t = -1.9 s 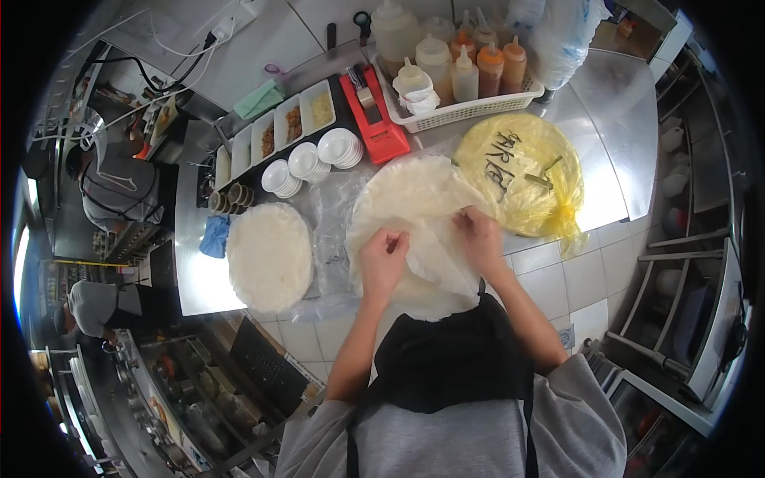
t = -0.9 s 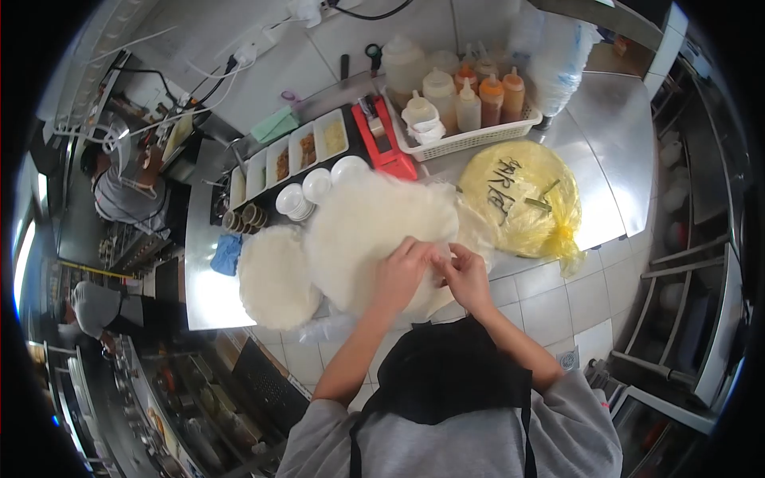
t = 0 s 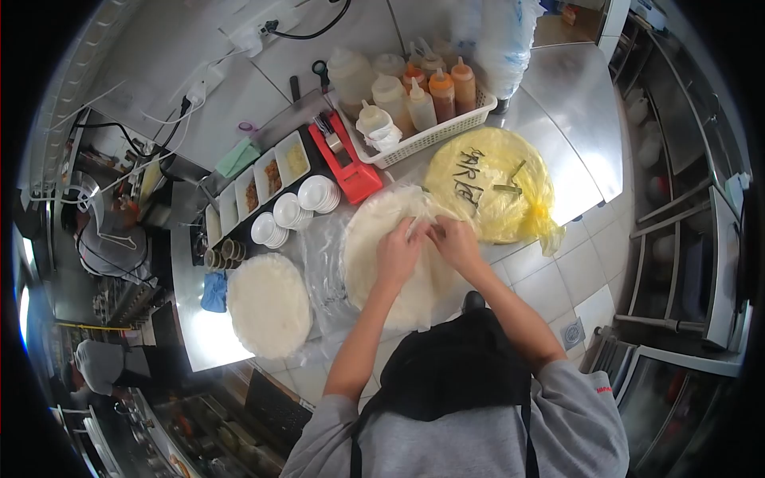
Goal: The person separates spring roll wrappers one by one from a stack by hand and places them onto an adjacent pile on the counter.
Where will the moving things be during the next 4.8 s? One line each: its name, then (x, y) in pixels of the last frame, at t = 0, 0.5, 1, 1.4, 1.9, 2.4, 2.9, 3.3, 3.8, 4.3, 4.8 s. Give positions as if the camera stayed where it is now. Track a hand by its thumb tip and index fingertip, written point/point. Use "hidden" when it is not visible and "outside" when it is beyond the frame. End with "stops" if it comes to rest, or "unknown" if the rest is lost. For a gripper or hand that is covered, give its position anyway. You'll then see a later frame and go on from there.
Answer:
stack of spring roll wrappers: (404, 239) (425, 246) (432, 250) (434, 245) (440, 234) (444, 221) (403, 246) (399, 256) stops
thin round spring roll wrapper: (400, 272) (394, 271) (397, 270) (374, 262) (339, 267) (338, 265) (334, 281) (347, 318) (334, 327) (246, 323) (262, 311)
left hand: (421, 227)/(412, 225) (373, 248)/(368, 248) (409, 226)/(388, 226) (346, 244)/(338, 250) (282, 267)/(289, 278) (284, 281)/(292, 286) (292, 291)/(301, 294) (308, 310)/(317, 320) (315, 331)/(309, 320) (195, 349)/(191, 340) (278, 358)/(274, 345)
right hand: (425, 227)/(441, 231) (442, 236)/(452, 220) (412, 221)/(418, 216) (434, 209)/(447, 210) (459, 183)/(463, 190) (482, 180)/(489, 186) (453, 258)/(441, 256) (313, 311)/(308, 302) (303, 319)/(301, 314) (206, 283)/(195, 281) (294, 308)/(284, 307)

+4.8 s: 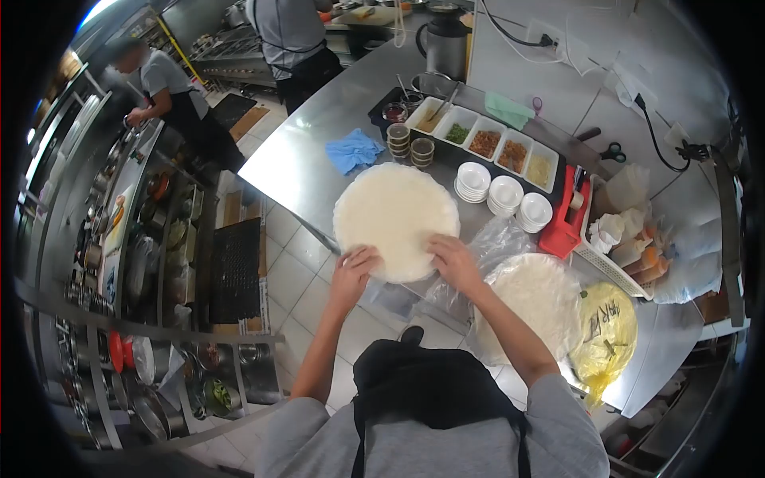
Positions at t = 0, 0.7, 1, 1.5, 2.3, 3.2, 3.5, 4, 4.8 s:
stack of spring roll wrappers: (532, 307) (533, 311) (533, 313) (533, 311) (528, 311) (524, 306) (517, 300) (510, 302) (509, 299)
thin round spring roll wrapper: hidden (539, 311) (544, 316) (546, 316) (539, 315) (540, 311) (534, 306) (526, 307) (524, 305)
left hand: (365, 271)/(379, 259) (507, 359)/(521, 351) (518, 356)/(525, 351) (515, 362)/(527, 350) (515, 354)/(520, 352) (543, 351)/(548, 330) (553, 331)/(550, 328) (537, 338)/(536, 340) (537, 327)/(539, 321)
right hand: (436, 257)/(430, 248) (526, 364)/(527, 361) (545, 367)/(534, 364) (544, 356)/(542, 354) (533, 350)/(524, 359) (532, 358)/(535, 364) (534, 355)/(536, 356) (554, 338)/(549, 333) (550, 340)/(554, 332)

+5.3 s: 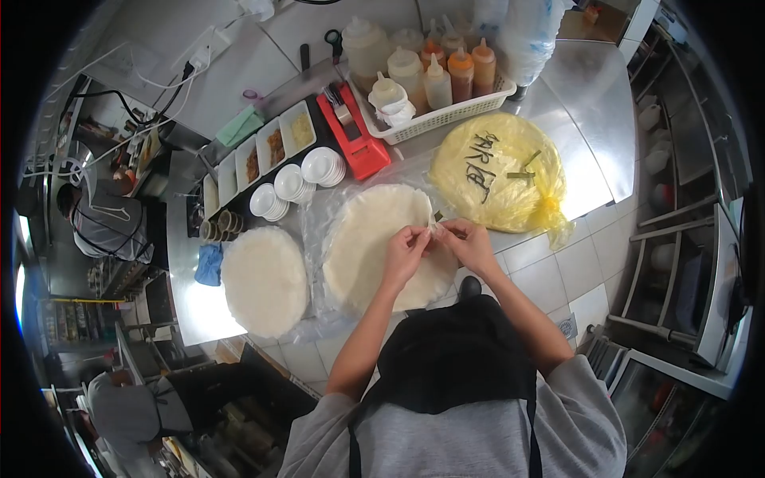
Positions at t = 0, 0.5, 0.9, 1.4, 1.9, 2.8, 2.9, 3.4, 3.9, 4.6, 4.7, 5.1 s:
stack of spring roll wrappers: (382, 247) (381, 247) (380, 249) (379, 252) (379, 252) (401, 245) (409, 228) (416, 224) (403, 237) stops
thin round spring roll wrapper: (382, 247) (382, 247) (381, 248) (380, 250) (380, 251) (375, 254) (363, 246) (304, 260) (253, 295) (263, 281) stops
left hand: (428, 231)/(431, 235) (428, 234)/(429, 231) (433, 238)/(429, 230) (431, 238)/(429, 237) (435, 256)/(429, 245) (351, 252)/(346, 253) (327, 258)/(324, 262) (245, 288)/(245, 295) (229, 281)/(222, 277) (426, 211)/(433, 214) (449, 246)/(444, 237) (446, 276)/(444, 263)
right hand: (441, 231)/(440, 231) (438, 225)/(437, 228) (443, 225)/(438, 232) (438, 227)/(436, 238) (439, 243)/(434, 233) (452, 232)/(454, 230) (462, 230)/(467, 233) (464, 223)/(469, 229) (456, 203)/(462, 193) (463, 250)/(456, 254) (465, 248)/(457, 255) (468, 233)/(461, 238)

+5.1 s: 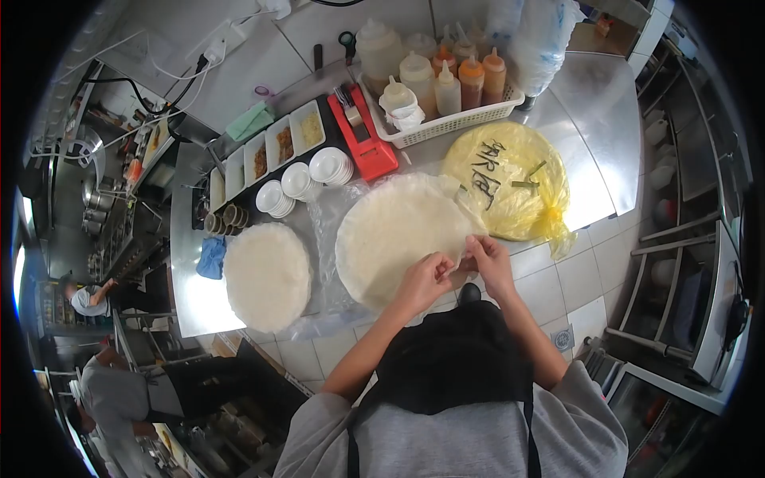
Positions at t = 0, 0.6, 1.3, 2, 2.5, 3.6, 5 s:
stack of spring roll wrappers: (406, 239) (410, 243) (410, 240) (410, 239) (450, 227) (461, 232) (421, 240)
thin round spring roll wrapper: (404, 239) (405, 245) (403, 251) (399, 253) (374, 247) (364, 251) (280, 278)
left hand: (447, 280)/(446, 267) (433, 245)/(430, 246) (402, 247)/(400, 246) (400, 235)/(395, 240) (341, 273)/(341, 278) (316, 239)/(323, 243) (241, 331)/(244, 326)
right hand: (471, 239)/(464, 243) (448, 243)/(441, 250) (446, 239)/(450, 241) (415, 231)/(425, 231) (484, 226)/(491, 231) (468, 207)/(474, 208) (244, 254)/(250, 242)

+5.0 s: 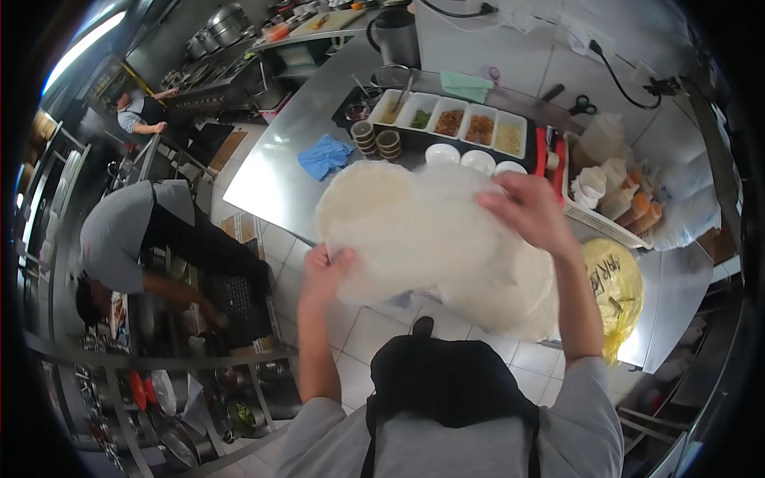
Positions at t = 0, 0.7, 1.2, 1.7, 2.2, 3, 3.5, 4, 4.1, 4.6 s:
stack of spring roll wrappers: (512, 293) (512, 293) (500, 280) (498, 281) (500, 282) (504, 280) (513, 280) (515, 274) stops
thin round spring roll wrapper: (418, 233) (385, 206) (408, 219) stops
thin round spring roll wrapper: hidden hidden (505, 266) (514, 279) (520, 281) (513, 282) (508, 280) (508, 283) (508, 283) (503, 295)
left hand: (353, 252)/(355, 249) (397, 234)/(400, 220) (508, 307)/(510, 302) (504, 330)/(506, 328) (538, 299)/(533, 296) (528, 288)/(524, 290) (530, 295)/(526, 296) (509, 300)/(507, 300) (513, 300)/(510, 299) (501, 273)/(496, 274)
right hand: (481, 202)/(485, 196) (456, 211)/(453, 199) (535, 323)/(527, 332) (557, 307)/(546, 306) (539, 311)/(533, 307) (550, 293)/(543, 297) (536, 291)/(538, 289) (544, 291)/(546, 293) (536, 283)/(538, 284) (551, 296)/(553, 300)

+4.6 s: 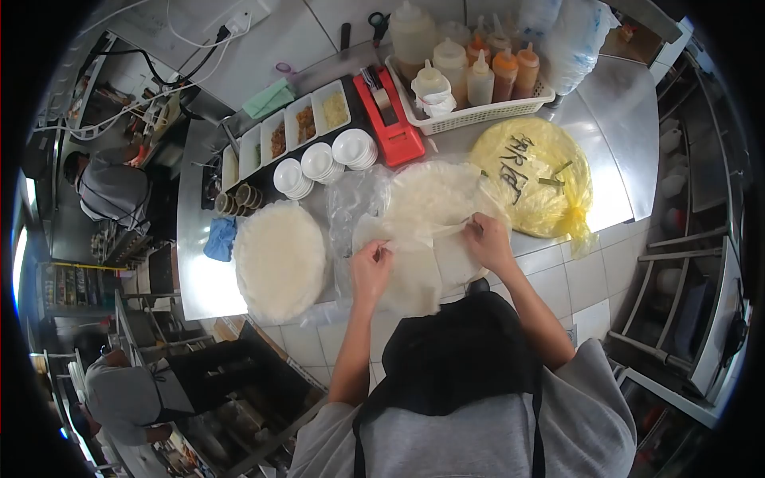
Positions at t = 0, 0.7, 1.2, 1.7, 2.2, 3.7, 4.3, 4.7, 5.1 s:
stack of spring roll wrappers: (436, 213) (440, 216) (444, 232) (454, 225) (462, 229) (478, 213) (445, 222) (436, 234) (436, 234)
thin round spring roll wrapper: (409, 261) (413, 252) (421, 249) (385, 243) (399, 246) (350, 245) (331, 273) (334, 322) (315, 307)
left hand: (392, 243)/(391, 245) (382, 240)/(379, 246) (403, 244)/(388, 242) (341, 241)/(340, 253) (383, 217)/(375, 202) (282, 243)/(286, 242) (294, 241)/(297, 249) (306, 273)/(320, 267) (304, 314)/(291, 292)
right hand: (461, 228)/(469, 228) (452, 205)/(467, 210) (421, 208)/(428, 202) (479, 183)/(493, 194) (427, 197)/(431, 172) (512, 190)/(524, 182) (481, 214)/(465, 203) (330, 289)/(327, 276) (301, 297)/(290, 292)

